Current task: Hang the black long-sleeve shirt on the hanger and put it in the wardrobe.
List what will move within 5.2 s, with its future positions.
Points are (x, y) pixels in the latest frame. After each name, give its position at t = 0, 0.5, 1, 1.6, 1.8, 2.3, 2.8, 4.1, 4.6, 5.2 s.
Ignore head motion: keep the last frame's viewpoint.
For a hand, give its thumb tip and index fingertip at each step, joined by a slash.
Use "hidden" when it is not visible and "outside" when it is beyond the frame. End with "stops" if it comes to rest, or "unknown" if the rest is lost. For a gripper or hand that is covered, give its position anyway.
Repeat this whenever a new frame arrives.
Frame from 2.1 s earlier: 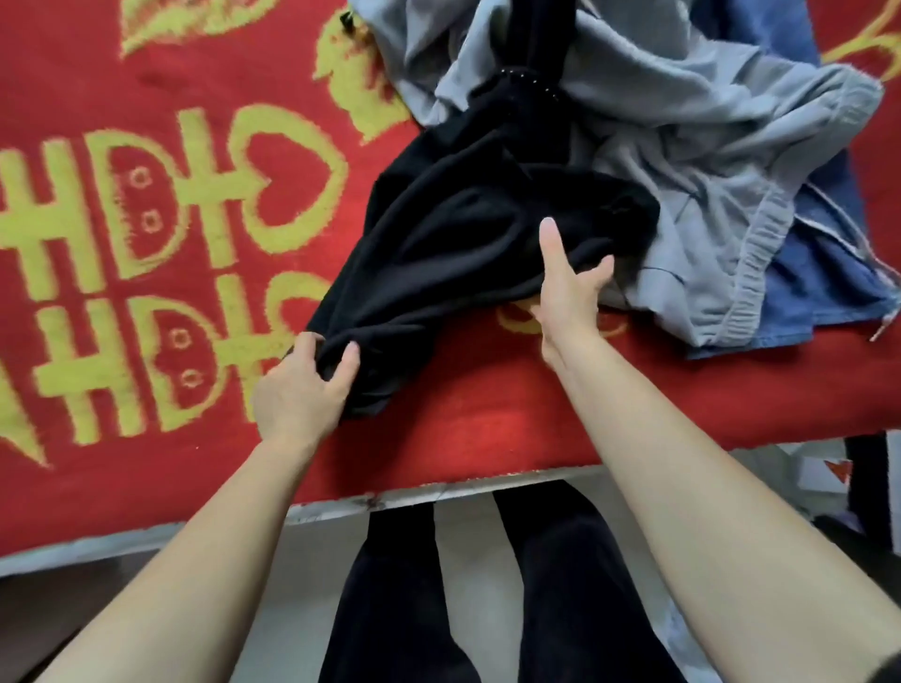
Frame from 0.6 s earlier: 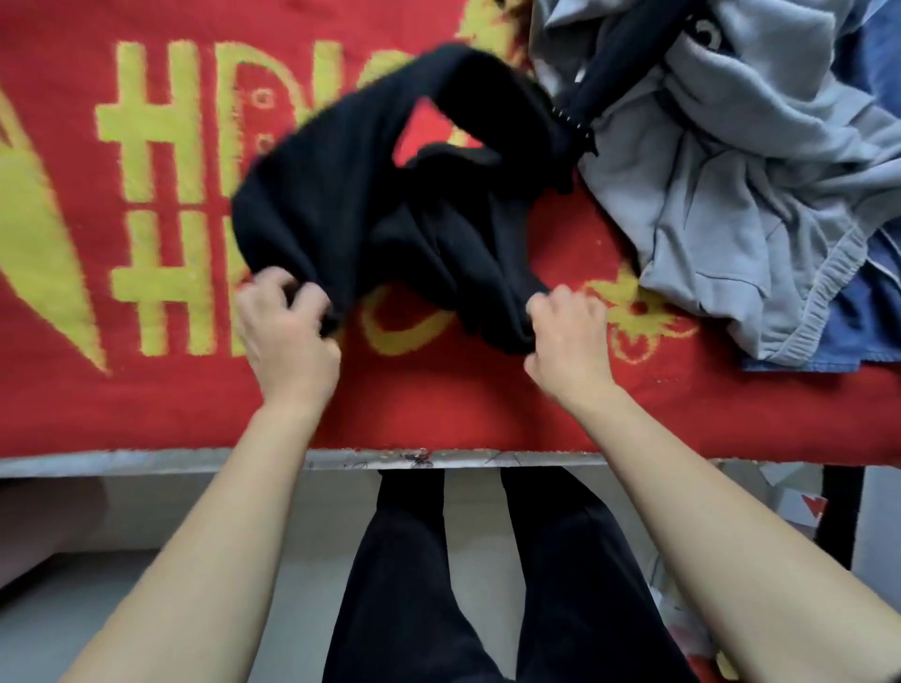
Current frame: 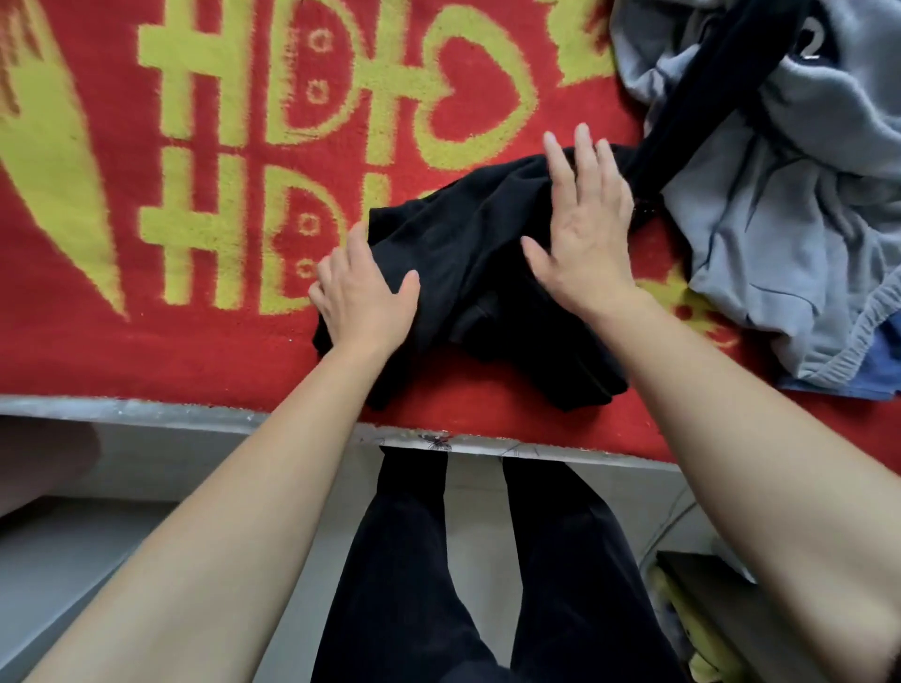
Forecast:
black long-sleeve shirt: (472, 268) (459, 290) (431, 333) (626, 482) outside hidden hidden hidden hidden hidden
left hand: (408, 270)/(363, 232) (369, 332)/(368, 370) (331, 325)/(317, 311) (379, 457)/(398, 444) unknown
right hand: (532, 236)/(556, 144) (455, 375)/(491, 385) (402, 246)/(400, 229) (800, 317)/(822, 330) unknown

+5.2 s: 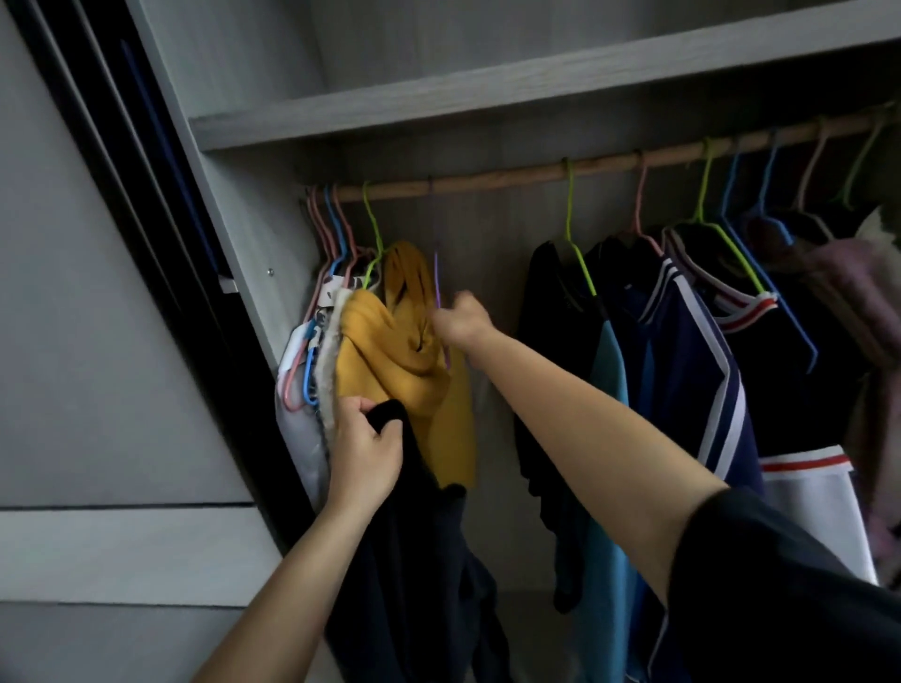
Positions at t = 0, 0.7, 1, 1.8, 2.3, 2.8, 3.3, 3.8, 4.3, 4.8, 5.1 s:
black long-sleeve shirt: (411, 577) (466, 582) (530, 603) outside outside outside outside outside outside outside outside
purple wire hanger: (439, 303) (607, 440) (661, 461) outside outside outside outside (712, 623) (707, 561) (663, 578) (602, 534)
left hand: (388, 419)/(376, 407) (482, 432)/(476, 414) (525, 457)/(523, 434) (544, 580)/(553, 583) (585, 563)/(595, 560) (592, 482)/(618, 479) (685, 519)/(627, 496) (691, 499)/(609, 530) (695, 448)/(654, 511) (659, 467)/(635, 521) (581, 443)/(578, 487)
right hand: (426, 308)/(449, 302) (607, 416)/(602, 424) (707, 478)/(740, 545) outside outside (703, 615)/outside (888, 608)/(803, 679) (882, 679)/(800, 637) outside/(698, 674) outside outside

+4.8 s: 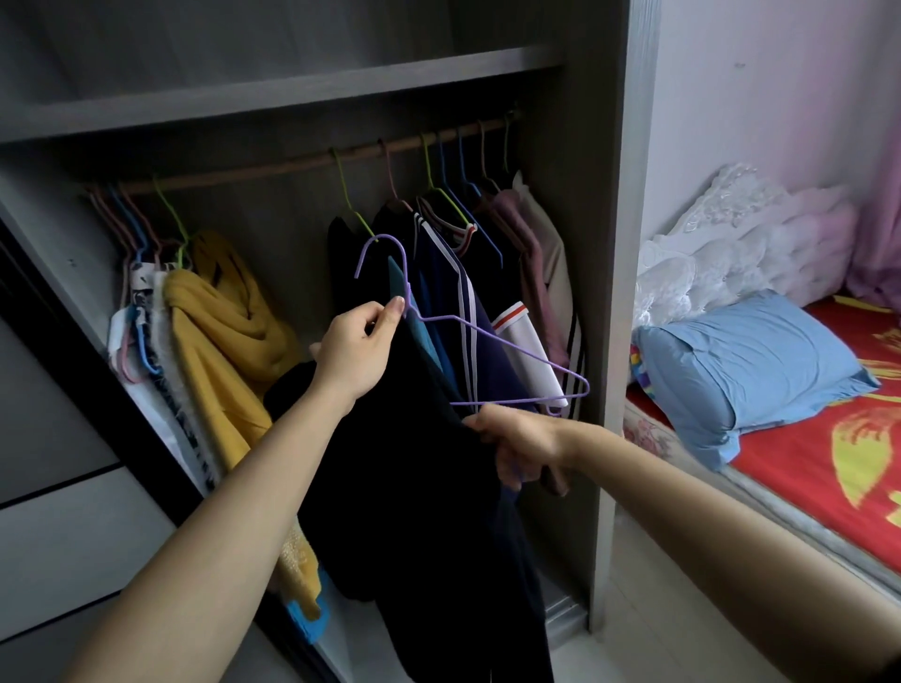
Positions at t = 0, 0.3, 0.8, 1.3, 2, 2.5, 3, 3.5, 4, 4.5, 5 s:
black long-sleeve shirt: (415, 500) (414, 488) (438, 465) (449, 485) (437, 469) (452, 492) (433, 449) (421, 402) (349, 406) (320, 358) (284, 268)
purple wire hanger: (415, 352) (390, 356) (375, 357) (383, 366) (415, 379) (466, 376) (434, 342) (424, 278) (354, 269) (295, 246) (277, 182)
left hand: (395, 292)/(397, 331) (363, 302)/(373, 337) (341, 320)/(348, 340) (359, 325)/(364, 333) (402, 323)/(385, 371) (399, 304)/(389, 356) (372, 286)/(371, 335) (338, 325)/(350, 320) (283, 297)/(289, 287) (286, 307)/(302, 282) (252, 227)/(229, 162)
right hand: (469, 426)/(478, 462) (510, 430)/(503, 426) (536, 411)/(540, 389) (548, 414)/(556, 388) (516, 368)/(511, 360) (502, 361)/(512, 363) (473, 323)/(484, 326) (473, 254)/(483, 257) (420, 246)/(430, 255) (360, 237)/(366, 254) (305, 179)/(310, 194)

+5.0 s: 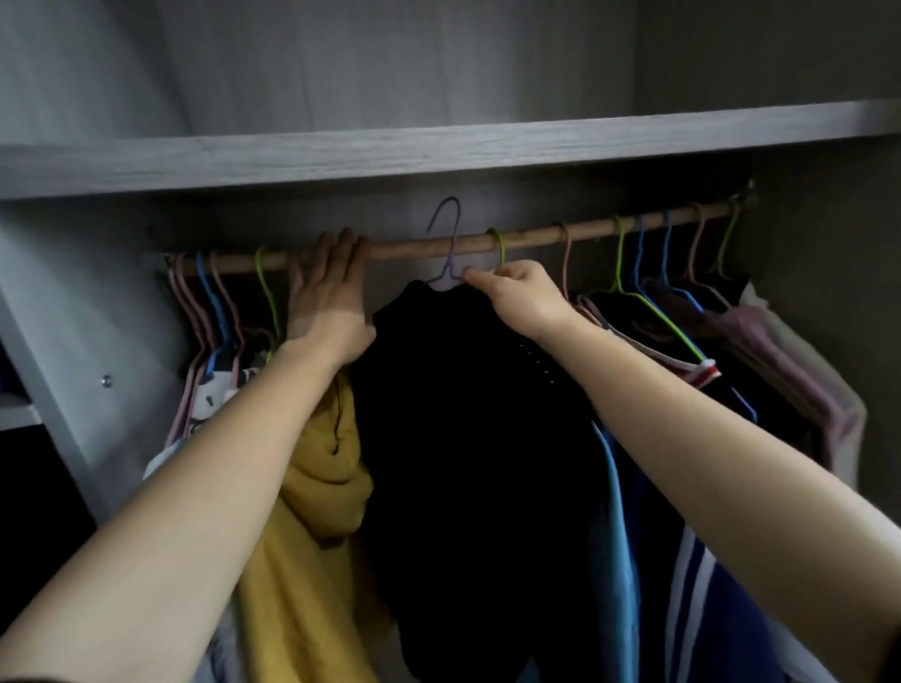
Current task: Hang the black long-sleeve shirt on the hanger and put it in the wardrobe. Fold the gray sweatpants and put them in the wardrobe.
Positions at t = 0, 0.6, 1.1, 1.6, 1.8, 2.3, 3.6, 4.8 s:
black long-sleeve shirt: (472, 479) (437, 491) (437, 491) hidden hidden hidden hidden hidden
purple wire hanger: (450, 284) (426, 324) (426, 324) hidden hidden hidden hidden hidden
left hand: (368, 324)/(356, 237) (356, 299)/(359, 246) (601, 412)/(582, 357) unknown
right hand: (467, 272)/(467, 292) (476, 306)/(473, 316) (817, 440)/(817, 399) unknown

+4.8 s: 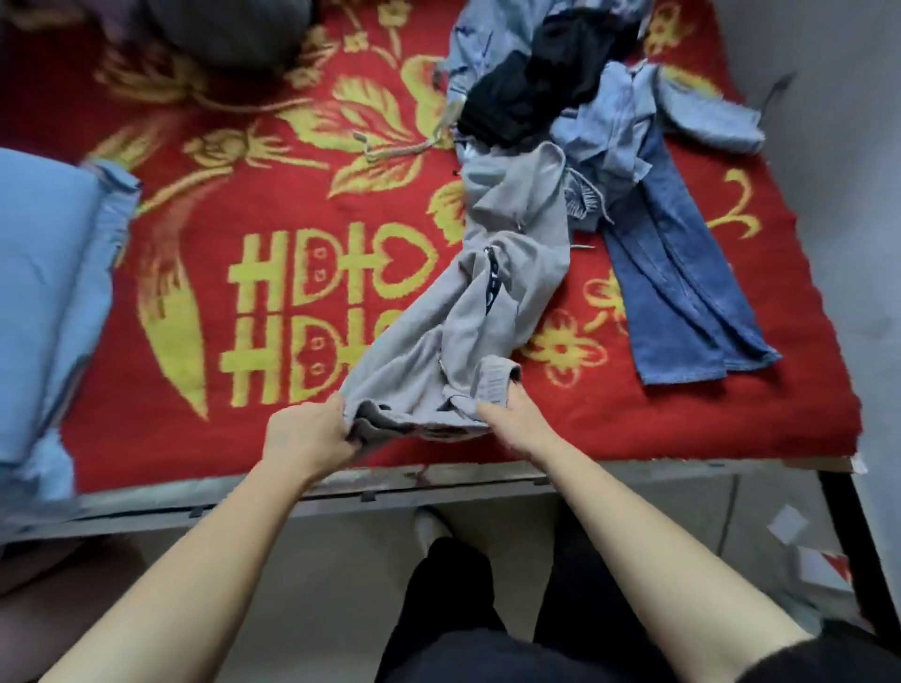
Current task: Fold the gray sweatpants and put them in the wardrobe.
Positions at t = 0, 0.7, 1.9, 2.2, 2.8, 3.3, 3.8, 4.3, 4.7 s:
gray sweatpants: (472, 310) outside outside (258, 17) outside outside (333, 288) (369, 357) (374, 362)
right hand: (463, 406)/(476, 395) outside unknown

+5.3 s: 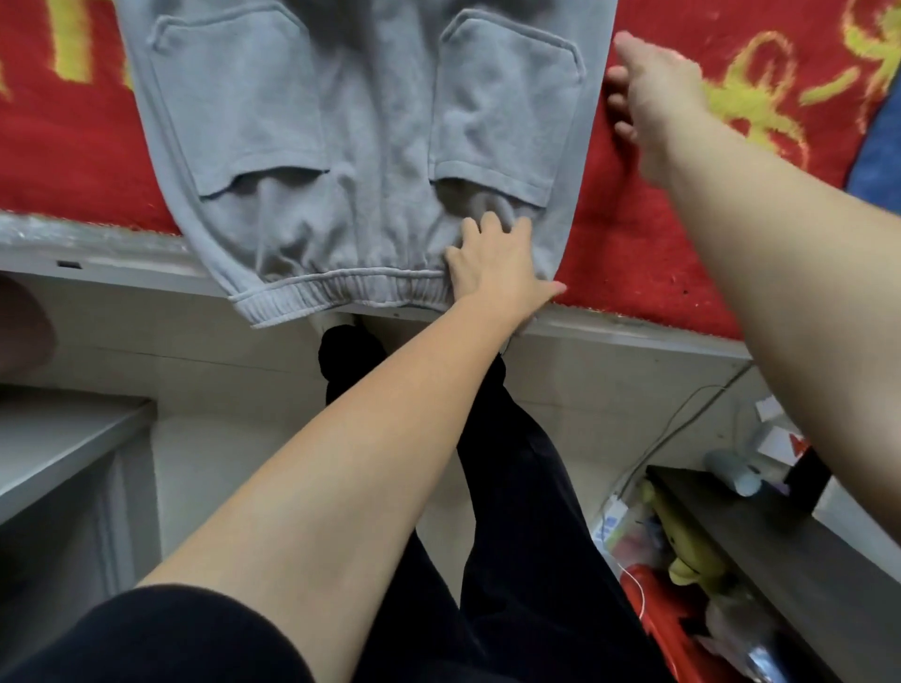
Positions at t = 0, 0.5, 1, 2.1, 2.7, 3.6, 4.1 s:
gray sweatpants: (373, 113) (290, 13) (293, 59) outside outside outside outside
left hand: (561, 281)/(518, 243) (336, 228)/(327, 252) (227, 265)/(202, 261) outside outside outside outside
right hand: (611, 40)/(605, 67) outside (140, 26)/outside (359, 38)/(387, 44) outside outside outside

